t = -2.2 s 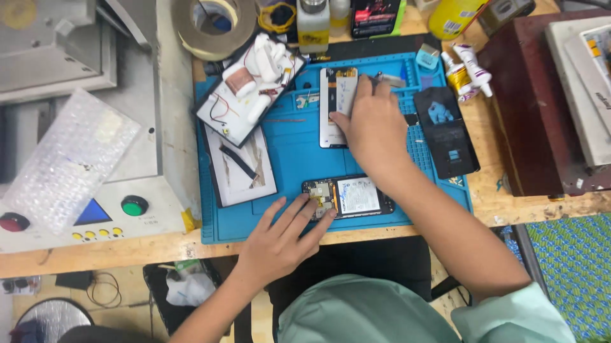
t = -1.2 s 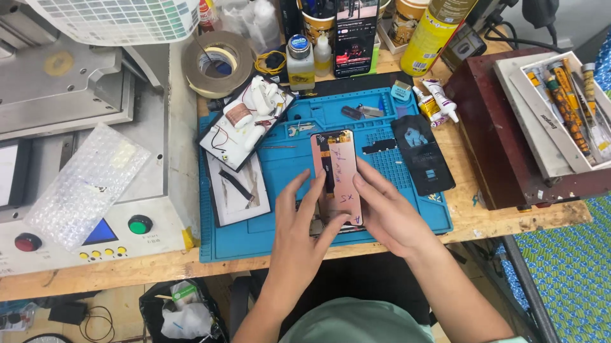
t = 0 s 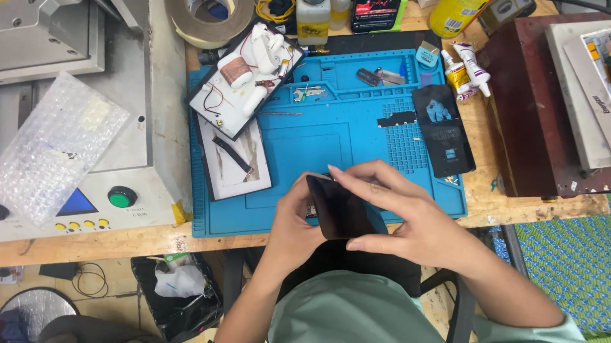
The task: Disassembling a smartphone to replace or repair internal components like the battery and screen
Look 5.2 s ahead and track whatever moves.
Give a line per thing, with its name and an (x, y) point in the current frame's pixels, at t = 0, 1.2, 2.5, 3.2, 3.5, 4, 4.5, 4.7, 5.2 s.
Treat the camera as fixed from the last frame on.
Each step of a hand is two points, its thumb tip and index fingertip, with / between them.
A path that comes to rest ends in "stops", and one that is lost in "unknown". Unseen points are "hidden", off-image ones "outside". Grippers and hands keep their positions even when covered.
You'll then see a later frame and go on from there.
phone screen panel: (344, 208) (379, 185) (374, 185) (372, 184) (369, 186) (366, 190) (349, 186) (346, 186) (338, 184)
opened Nokia phone body: (329, 212) (337, 185) stops
left hand: (347, 213)/(340, 199) (323, 188)/(320, 183) (335, 219)/(325, 186) (338, 220)/(322, 183) (337, 219)/(321, 184) (332, 217)/(317, 186) (331, 221)/(319, 186) (331, 222)/(318, 186) (336, 228)/(316, 186)
right hand: (349, 247)/(335, 171) (386, 216)/(367, 176) (393, 224)/(371, 177) (395, 221)/(368, 176) (394, 223)/(367, 182) (395, 228)/(372, 179) (381, 222)/(358, 169) (381, 218)/(356, 166) (370, 215)/(353, 163)

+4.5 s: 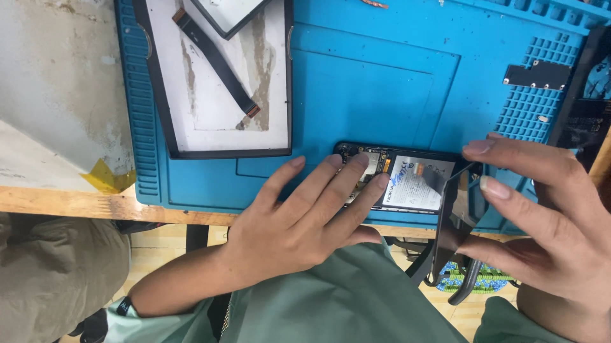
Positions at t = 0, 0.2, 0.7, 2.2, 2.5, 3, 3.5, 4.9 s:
phone screen panel: (458, 217) (453, 213) (448, 212) (487, 188) (488, 187) (505, 193) stops
left hand: (386, 239)/(382, 175) (386, 239)/(381, 176) (389, 249)/(379, 178) (433, 250)/(400, 180) (431, 244)/(416, 190) (423, 241)/(416, 203) (425, 251)/(420, 210) (401, 253)/(397, 185)
right hand: (459, 253)/(480, 182) (459, 247)/(476, 173) (453, 247)/(479, 171) (458, 226)/(464, 165) (457, 229)/(458, 168) (410, 232)/(407, 174) (440, 229)/(421, 174) (434, 220)/(422, 171)

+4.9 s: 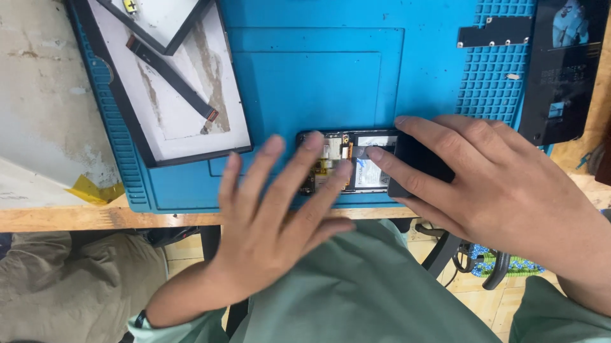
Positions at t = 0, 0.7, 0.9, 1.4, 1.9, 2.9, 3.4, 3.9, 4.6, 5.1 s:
phone screen panel: (465, 162) (463, 165) (485, 172) (488, 179) (489, 190) (463, 185) (466, 185) (461, 189) (459, 181) (442, 174)
opened Nokia phone body: (369, 162) (372, 163) (373, 170) (365, 169) (409, 202) (391, 186) (393, 189) (375, 181) (359, 172) (351, 170)
black phone back cover with blue picture: (563, 59) (563, 59) (563, 59) (563, 59) (563, 59) (510, 88) (482, 71) (543, 48) (550, 23) (550, 23)
left hand: (368, 234)/(348, 168) (353, 220)/(342, 146) (349, 225)/(333, 157) (326, 230)/(307, 159) (580, 128)/outside (556, 82)/(606, 90) (536, 73)/(588, 63) (587, 59)/outside (306, 213)/(296, 185) (330, 219)/(320, 169)
right hand: (401, 199)/(378, 152) (404, 190)/(380, 154) (410, 195)/(390, 159) (421, 191)/(409, 161) (433, 189)/(416, 172) (409, 196)/(397, 169) (407, 201)/(392, 174) (404, 209)/(380, 177) (394, 214)/(367, 169) (392, 214)/(361, 163)

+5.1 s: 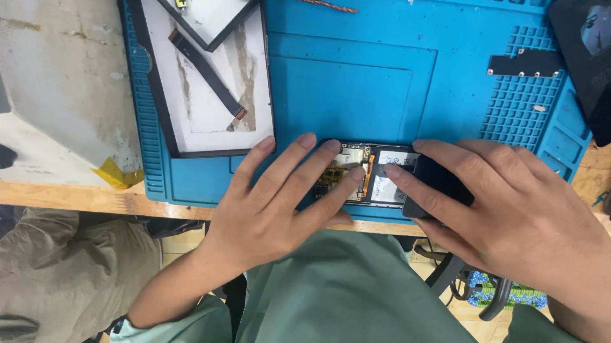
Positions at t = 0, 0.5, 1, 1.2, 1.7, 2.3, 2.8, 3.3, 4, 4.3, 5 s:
phone screen panel: (477, 189) (483, 190) (481, 195) (479, 197) (480, 199) (481, 198) (482, 201) (475, 199) (472, 203) (467, 199) (462, 196)
left hand: (360, 221)/(358, 170) (363, 222)/(364, 163) (362, 222)/(362, 166) (362, 220)/(364, 166) (364, 217)/(362, 166) (362, 214)/(363, 164) (364, 211)/(361, 161) (365, 215)/(364, 163) (374, 213)/(360, 164) (362, 186)/(357, 169) (377, 230)/(360, 165)
right hand: (419, 224)/(395, 170) (415, 222)/(385, 174) (410, 223)/(379, 174) (406, 215)/(377, 172) (400, 218)/(378, 173) (394, 203)/(377, 174) (400, 209)/(377, 179) (390, 194)/(377, 172) (396, 202)/(375, 171) (394, 197)/(377, 168) (403, 225)/(386, 157)

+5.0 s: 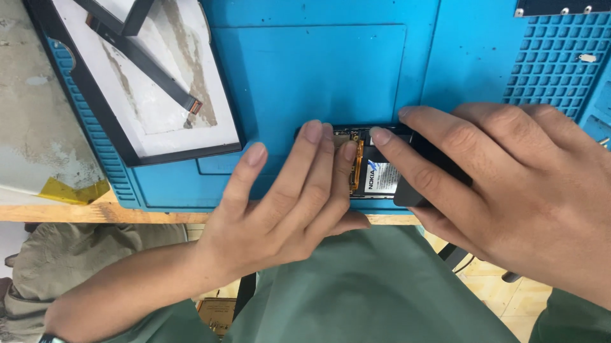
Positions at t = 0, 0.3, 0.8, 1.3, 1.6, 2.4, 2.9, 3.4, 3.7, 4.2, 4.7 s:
phone screen panel: (489, 171) (487, 171) (492, 170) (491, 166) (490, 163) (477, 153) stops
left hand: (376, 225)/(350, 146) (371, 222)/(347, 152) (365, 231)/(350, 145) (363, 231)/(348, 149) (369, 229)/(347, 149) (353, 186)/(383, 153) (373, 162)/(375, 138) (348, 138)/(356, 168) (352, 141)/(354, 163) (342, 145)/(344, 178) (338, 153)/(336, 179)
right hand: (411, 213)/(386, 131) (406, 211)/(377, 130) (409, 218)/(382, 139) (406, 211)/(376, 137) (407, 218)/(397, 155) (371, 223)/(377, 210) (373, 235)/(376, 226) (368, 243)/(373, 225) (367, 240)/(372, 223) (370, 245)/(367, 234) (375, 244)/(370, 224)

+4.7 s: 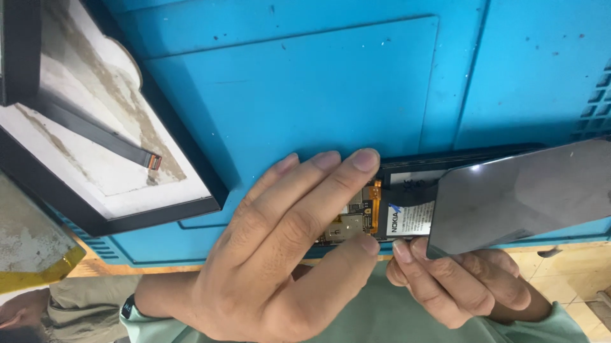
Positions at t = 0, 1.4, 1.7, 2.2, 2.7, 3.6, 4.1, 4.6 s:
opened Nokia phone body: (407, 200) (409, 198) (421, 208) (421, 207) (417, 202) stops
left hand: (359, 223)/(358, 254) (374, 284)/(349, 254) (383, 290)/(357, 257) (380, 266)/(349, 267) (373, 259)/(343, 273) (380, 263)/(336, 276) (366, 252)/(336, 278) (375, 260)/(331, 278)
right hand: (406, 272)/(399, 251) (337, 309)/(401, 287) (333, 337)/(407, 309) (321, 316)/(387, 296) (319, 302)/(393, 292) (325, 305)/(387, 295) (327, 305)/(388, 295) (332, 307)/(388, 293)

